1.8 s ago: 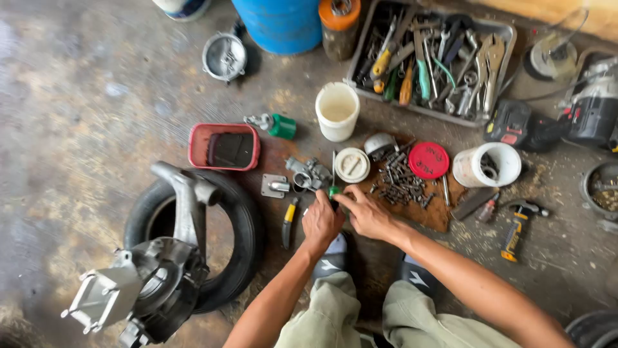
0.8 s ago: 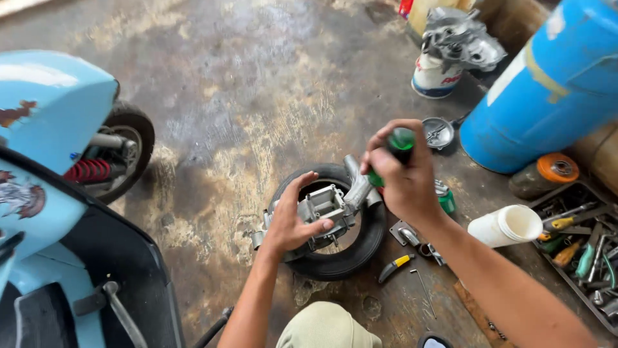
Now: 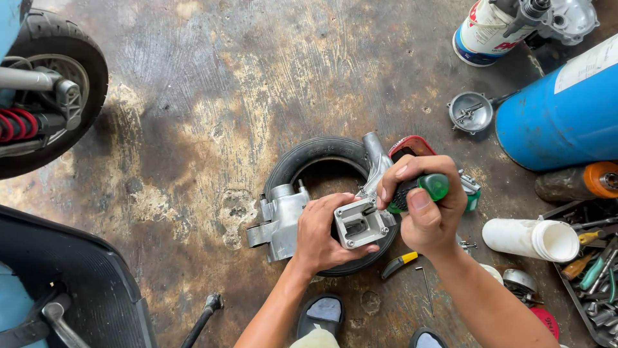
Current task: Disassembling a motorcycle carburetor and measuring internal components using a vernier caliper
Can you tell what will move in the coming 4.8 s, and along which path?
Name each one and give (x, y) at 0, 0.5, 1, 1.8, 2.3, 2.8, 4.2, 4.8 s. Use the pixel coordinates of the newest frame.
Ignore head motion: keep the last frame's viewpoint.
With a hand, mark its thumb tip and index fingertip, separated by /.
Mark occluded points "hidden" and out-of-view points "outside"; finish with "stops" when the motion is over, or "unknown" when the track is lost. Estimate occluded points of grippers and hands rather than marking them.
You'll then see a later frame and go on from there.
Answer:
green and black handled screwdriver: (409, 194) (411, 197) (421, 200) (407, 200) (410, 210) (418, 200) (411, 205) (413, 206)
left hand: (375, 249)/(351, 196) (375, 246)/(352, 200) (377, 244)/(355, 201) (377, 249)/(354, 205) (374, 247)/(352, 203) (372, 246)/(351, 202) (371, 248)/(348, 206) (362, 265)/(346, 200)
right hand: (416, 188)/(404, 178) (386, 203)/(396, 203) (414, 177)/(409, 191) (391, 177)/(394, 189) (392, 195)/(392, 203) (402, 185)/(404, 203) (413, 182)/(413, 188) (414, 182)/(417, 186)

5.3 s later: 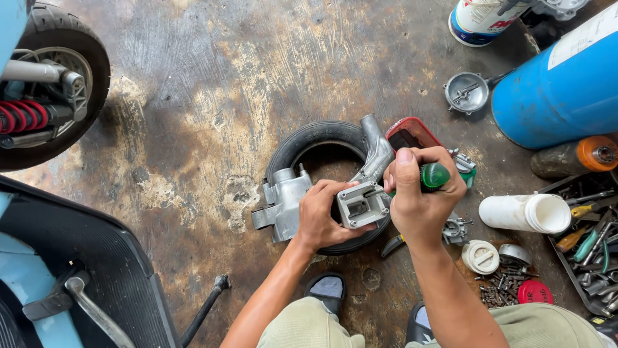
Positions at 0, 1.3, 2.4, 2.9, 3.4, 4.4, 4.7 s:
green and black handled screwdriver: (417, 182) (403, 173) (399, 169) (397, 166) (403, 172) (398, 178) (394, 167)
right hand: (407, 153)/(404, 175) (398, 179)/(424, 150) (426, 143)/(408, 144) (420, 143)/(400, 141) (427, 152)/(411, 167) (423, 148)/(405, 169) (416, 142)/(403, 143)

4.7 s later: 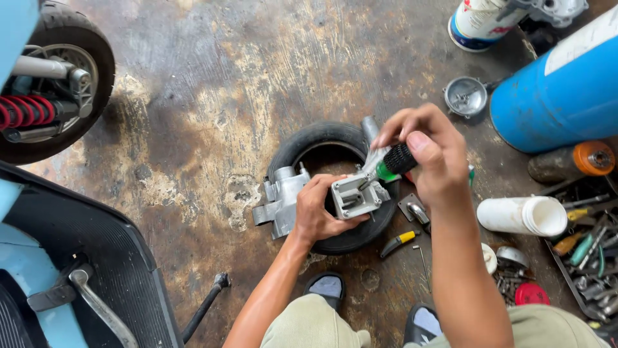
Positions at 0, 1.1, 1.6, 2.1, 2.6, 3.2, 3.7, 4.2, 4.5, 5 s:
right hand: (416, 139)/(404, 141) (419, 147)/(409, 143) (407, 158)/(417, 139) (392, 184)/(410, 134) (400, 181)/(426, 131) (425, 133)/(403, 145) (419, 139)/(412, 139) (414, 146)/(402, 145) (425, 142)/(407, 150) (402, 153)/(401, 151)

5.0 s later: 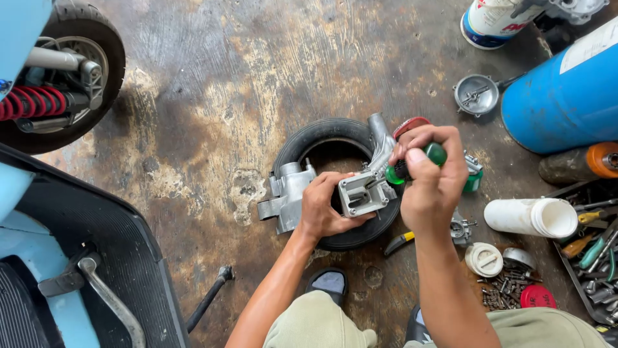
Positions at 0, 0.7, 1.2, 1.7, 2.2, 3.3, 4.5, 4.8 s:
left hand: (373, 214)/(352, 176) (374, 215)/(353, 176) (375, 215)/(353, 176) (374, 214)/(353, 176) (373, 214)/(352, 173) (372, 216)/(350, 171) (356, 190)/(360, 173) (363, 193)/(358, 171)
right hand: (413, 147)/(412, 146) (438, 148)/(425, 134) (408, 165)/(417, 130) (399, 163)/(414, 128) (398, 161)/(417, 124) (392, 166)/(423, 126) (396, 164)/(419, 121) (394, 171)/(422, 125)

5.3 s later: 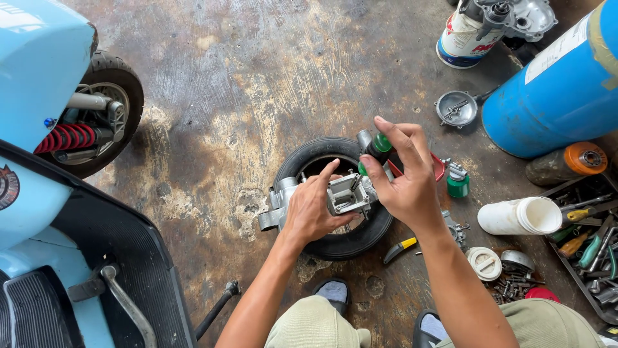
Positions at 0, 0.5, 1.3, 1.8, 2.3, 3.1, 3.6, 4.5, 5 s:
green and black handled screwdriver: (374, 156) (375, 153) (384, 138) (383, 124) (383, 124) (383, 135) (422, 168) (556, 207) (455, 203)
square aluminium intake housing: (348, 194) (348, 193) (348, 181) (336, 173) (338, 173) (342, 180) (359, 208) (372, 229) (381, 235)
left hand: (352, 217)/(335, 159) (358, 214)/(335, 159) (358, 199)/(352, 157) (344, 188)/(342, 162) (346, 187)/(347, 165) (350, 197)/(353, 170) (369, 228)/(373, 198) (376, 250)/(377, 220) (385, 252)/(388, 223)
right hand: (364, 157)/(376, 121) (372, 156)/(383, 121) (393, 149)/(418, 110) (389, 129)/(433, 83) (390, 126)/(434, 79) (374, 154)/(391, 107) (389, 197)/(383, 186) (484, 213)/(472, 216) (424, 202)/(425, 228)

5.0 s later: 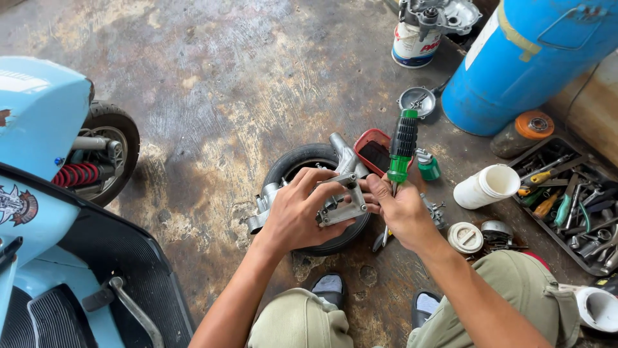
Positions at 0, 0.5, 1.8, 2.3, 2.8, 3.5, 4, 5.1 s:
green and black handled screwdriver: (399, 166) (471, 188) (505, 215) (510, 214) (518, 219) (476, 226) (465, 237) (508, 250)
square aluminium intake housing: (341, 201) (402, 213) (434, 240) (434, 246) (428, 231) (393, 216) (387, 226) (396, 232)
left hand: (349, 216)/(344, 189) (405, 234)/(412, 198) (435, 266)/(438, 227) (440, 271)/(442, 228) (434, 262)/(437, 218) (372, 202)/(397, 186) (368, 215)/(392, 201) (377, 215)/(395, 224)
right hand: (374, 170)/(380, 193) (423, 192)/(448, 217) (453, 227)/(484, 238) (452, 227)/(485, 239) (447, 222)/(483, 241) (469, 243)/(464, 231) (451, 248)/(468, 221) (482, 252)/(485, 226)

